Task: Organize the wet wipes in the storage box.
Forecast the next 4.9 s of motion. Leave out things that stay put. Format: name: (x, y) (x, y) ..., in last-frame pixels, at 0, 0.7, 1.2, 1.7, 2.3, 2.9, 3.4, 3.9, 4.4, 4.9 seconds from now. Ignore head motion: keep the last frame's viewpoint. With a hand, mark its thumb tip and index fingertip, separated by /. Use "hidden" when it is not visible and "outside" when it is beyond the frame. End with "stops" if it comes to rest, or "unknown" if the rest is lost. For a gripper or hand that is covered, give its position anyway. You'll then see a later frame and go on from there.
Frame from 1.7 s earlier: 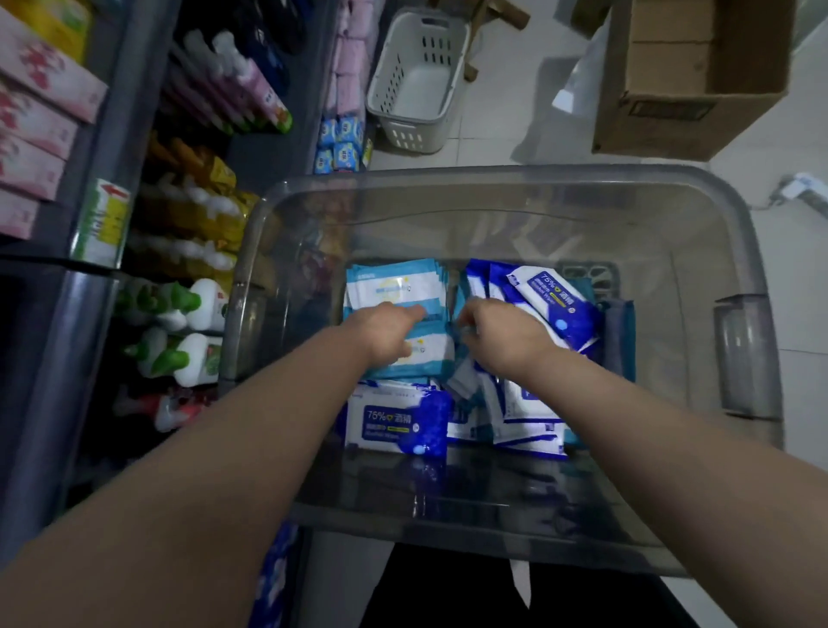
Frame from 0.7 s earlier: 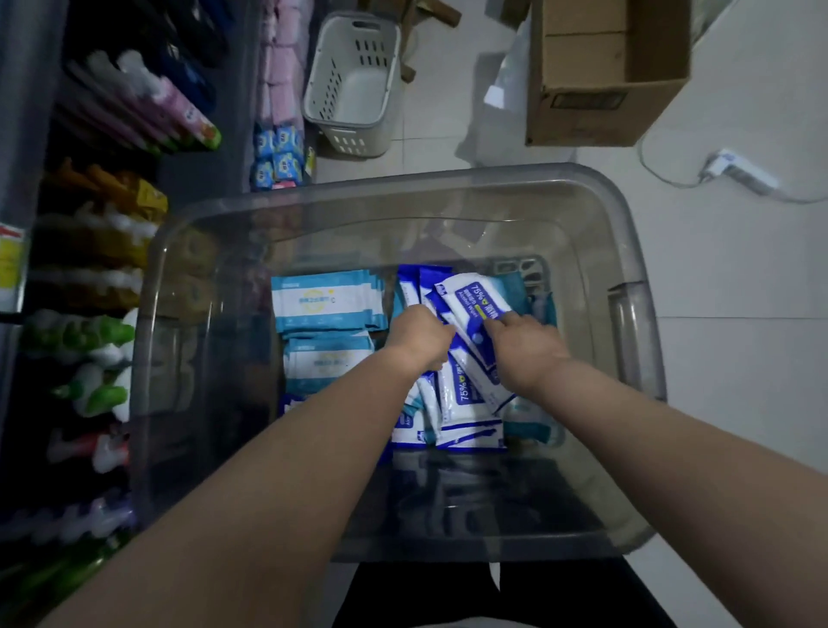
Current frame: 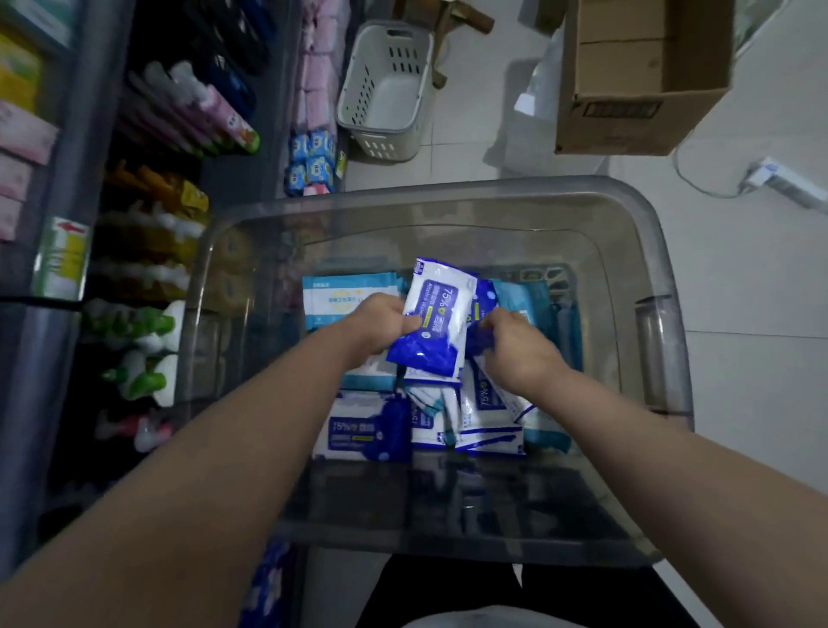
blue alcohol wipes pack: (437, 317) (474, 311) (464, 306) (425, 320) (342, 433) (306, 440) (324, 436) (341, 429) stops
teal wet wipes pack: hidden hidden hidden hidden hidden hidden hidden (414, 385) (444, 385) (415, 343)
left hand: (418, 322)/(416, 328) (454, 311)/(429, 308) (446, 304)/(440, 321) (394, 316)/(388, 313) (328, 364)/(336, 366) (308, 473)/(338, 399) (311, 434)/(345, 383) (407, 368)/(406, 356) (434, 369)/(441, 359) (407, 349)/(400, 344)
right hand: (490, 353)/(485, 327) (520, 336)/(518, 308) (490, 358)/(468, 322) (510, 336)/(494, 318) (382, 433)/(394, 407) (349, 428)/(361, 403) (385, 387)/(385, 362) (485, 394)/(471, 361) (515, 376)/(471, 330) (499, 378)/(472, 339)

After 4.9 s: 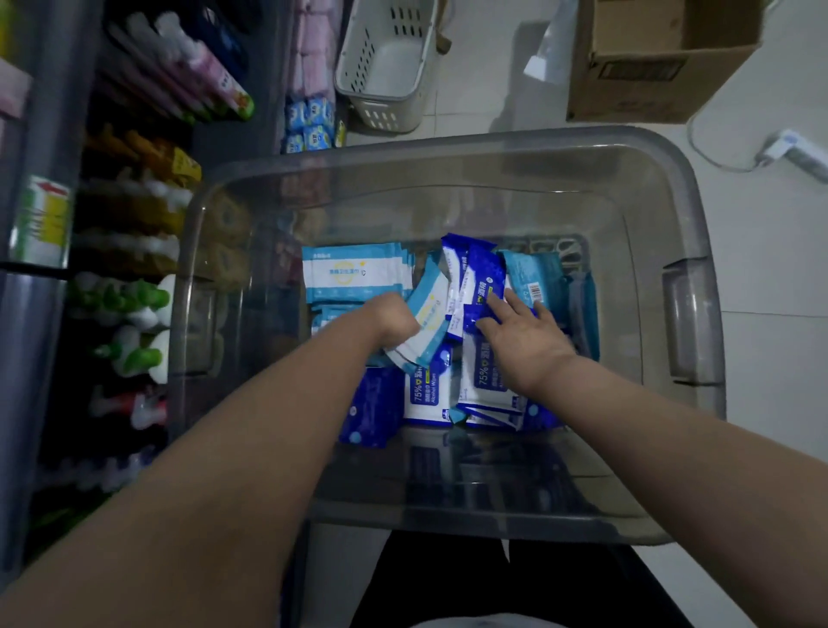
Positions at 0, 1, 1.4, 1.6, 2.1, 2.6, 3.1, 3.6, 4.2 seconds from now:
teal wet wipes pack: (422, 317) (356, 342) (348, 327) stops
blue alcohol wipes pack: (474, 278) (474, 278) (479, 283) (480, 280) (476, 331) (463, 345) (463, 356) stops
teal wet wipes pack: hidden hidden hidden hidden (451, 265) (450, 279) (468, 286) (437, 259) (353, 273)
teal wet wipes pack: hidden hidden hidden hidden hidden hidden hidden (466, 296) (489, 276)
left hand: (413, 323)/(405, 319) (368, 316)/(395, 303) (464, 298)/(450, 292) (466, 299)/(460, 299) (454, 329)/(451, 325) (449, 298)/(443, 300) (449, 295)/(434, 298) (408, 260)/(411, 248) (483, 296)/(464, 281)
right hand: (510, 353)/(482, 313) (448, 358)/(423, 327) (522, 349)/(519, 323) (528, 344)/(523, 315) (541, 319)/(540, 277) (497, 382)/(474, 283) (501, 379)/(497, 314) (511, 374)/(493, 322) (518, 374)/(504, 306)

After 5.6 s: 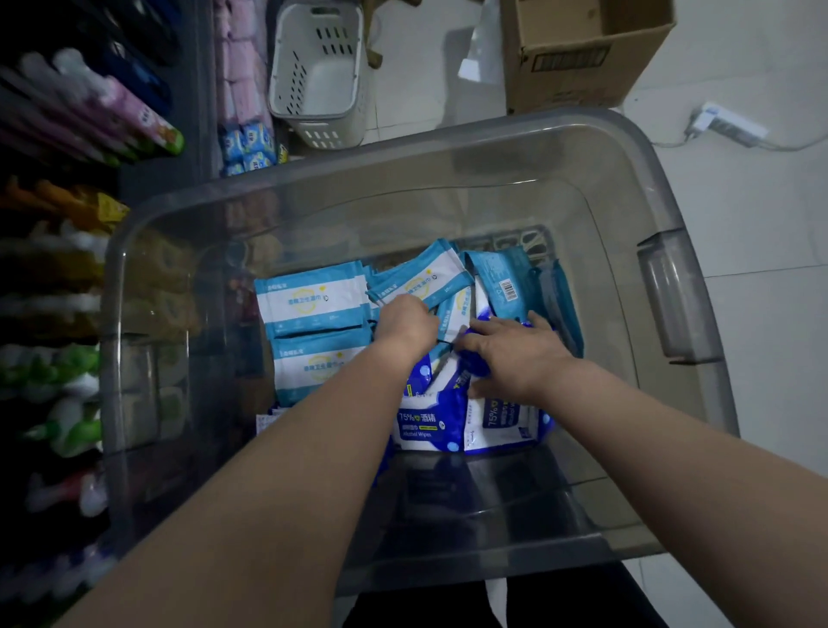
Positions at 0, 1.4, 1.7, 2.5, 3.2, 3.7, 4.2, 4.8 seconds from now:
teal wet wipes pack: (454, 315) (447, 292) (445, 293) (413, 290) hidden hidden hidden hidden
teal wet wipes pack: (503, 284) (503, 284) (503, 284) (502, 266) (428, 279) stops
blue alcohol wipes pack: hidden hidden hidden hidden (501, 280) (501, 280) (516, 285) (405, 357)
left hand: (433, 318)/(430, 329) (426, 288)/(422, 266) (417, 300)/(440, 260) (508, 282)/(491, 296) (401, 331)/(430, 311) (424, 310)/(440, 305) (510, 314)/(493, 302) (374, 340)/(398, 326)
right hand: (463, 389)/(453, 338) (495, 311)/(480, 295) (500, 313)/(487, 297) (534, 307)/(523, 286) (502, 321)/(487, 305) (516, 329)/(498, 308) (544, 327)/(537, 307) (449, 366)/(454, 299)

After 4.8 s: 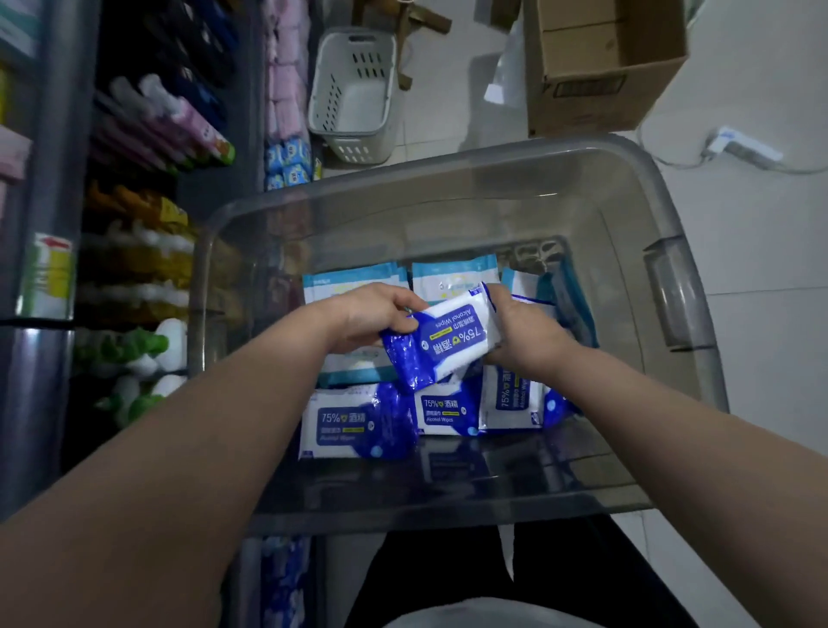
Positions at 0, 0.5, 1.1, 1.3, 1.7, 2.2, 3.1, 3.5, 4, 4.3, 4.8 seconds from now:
blue alcohol wipes pack: (445, 407) (445, 407) (445, 407) (445, 407) (460, 392) (464, 372) (448, 309) (430, 312) (443, 383) (471, 392) (463, 388)
blue alcohol wipes pack: (442, 337) (349, 418) (307, 456) (352, 418) stops
blue alcohol wipes pack: (512, 392) (512, 392) (512, 392) (512, 392) (515, 397) (501, 385) (484, 375) (476, 383) (507, 372) (493, 370) hidden
left hand: (410, 328)/(432, 317) (358, 392)/(364, 383) (351, 413)/(345, 375) (413, 364)/(408, 345) (435, 405)/(432, 388) (489, 332)/(473, 355) (448, 311)/(423, 289) (430, 311)/(405, 297) (450, 365)/(432, 364) (418, 368)/(421, 370) (451, 332)/(445, 325)
right hand: (476, 353)/(482, 296) (446, 444)/(409, 348) (431, 400)/(407, 360) (494, 357)/(468, 327) (526, 359)/(506, 341) (506, 355)/(508, 331) (521, 327)/(508, 276) (517, 349)/(497, 333) (530, 329)/(494, 320) (514, 343)/(477, 336) (487, 353)/(458, 316)

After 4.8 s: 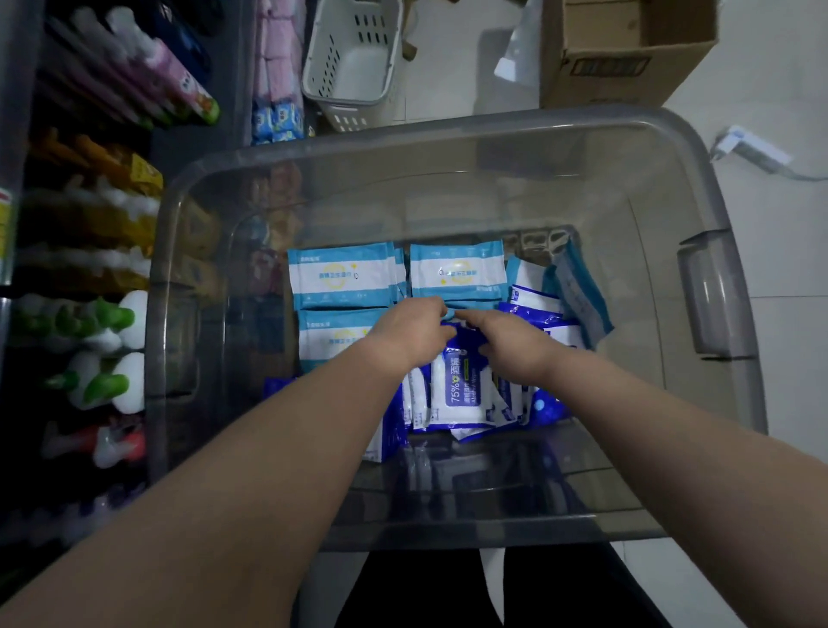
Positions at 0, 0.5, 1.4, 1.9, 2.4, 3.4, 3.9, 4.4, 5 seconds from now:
teal wet wipes pack: (436, 316) (436, 316) (449, 280) (348, 340) (372, 325) stops
teal wet wipes pack: (581, 293) (581, 293) (581, 293) (581, 293) (582, 270) (545, 272) (469, 258) (458, 262) (455, 264)
left hand: (450, 323)/(442, 315) (453, 382)/(463, 338) (419, 264)/(414, 263) (327, 305)/(364, 290) (505, 292)/(516, 292) (549, 291)/(511, 264) (440, 259)/(426, 233) (440, 297)/(475, 278) (436, 302)/(472, 278)
right hand: (488, 348)/(458, 305) (483, 361)/(477, 338) (504, 376)/(482, 358) (464, 357)/(446, 344) (570, 334)/(552, 312) (551, 340)/(551, 302) (496, 261)/(497, 251) (540, 295)/(537, 248) (552, 267)/(540, 252)

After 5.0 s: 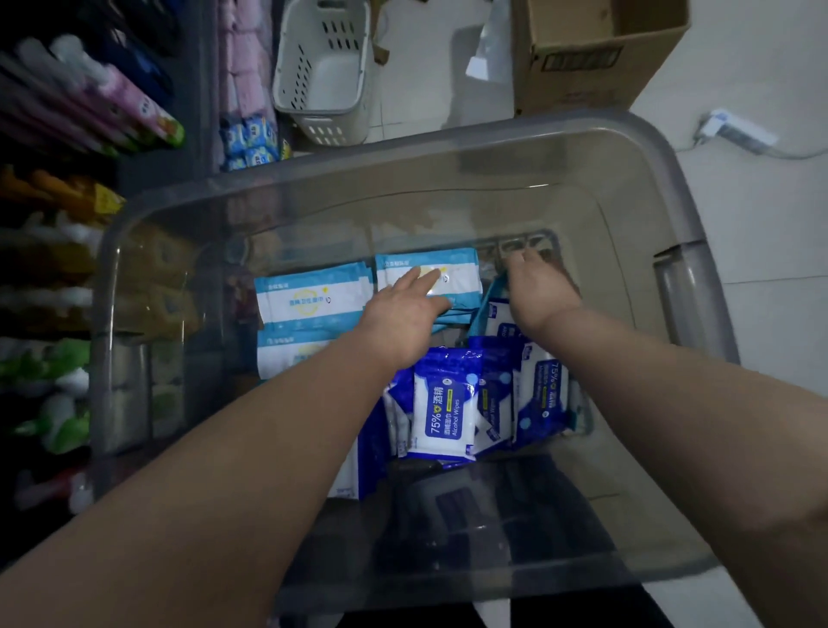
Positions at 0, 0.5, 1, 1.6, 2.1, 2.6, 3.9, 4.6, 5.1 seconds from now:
blue alcohol wipes pack: (444, 408) (444, 408) (444, 408) (437, 420) (427, 420) (416, 422) hidden hidden hidden
teal wet wipes pack: (493, 300) (453, 272) (306, 295) stops
blue alcohol wipes pack: (543, 391) (543, 391) (543, 391) (536, 403) (510, 399) (536, 408) (424, 421) (427, 426) (456, 424)
teal wet wipes pack: hidden hidden hidden hidden hidden hidden (509, 417) (495, 352) (433, 333)
left hand: (411, 322)/(448, 293) (434, 278)/(417, 266) (289, 337)/(310, 295) (419, 390)/(420, 374) (408, 386)/(406, 380) (392, 334)/(410, 317) (410, 390)/(432, 350) (462, 396)/(439, 338) (428, 305)/(419, 306)
right hand: (528, 277)/(516, 261) (513, 243)/(504, 240) (456, 336)/(430, 307) (537, 367)/(518, 346) (478, 384)/(470, 347) (504, 373)/(493, 358) (486, 386)/(469, 361) (496, 294)/(504, 267) (498, 271)/(502, 285)

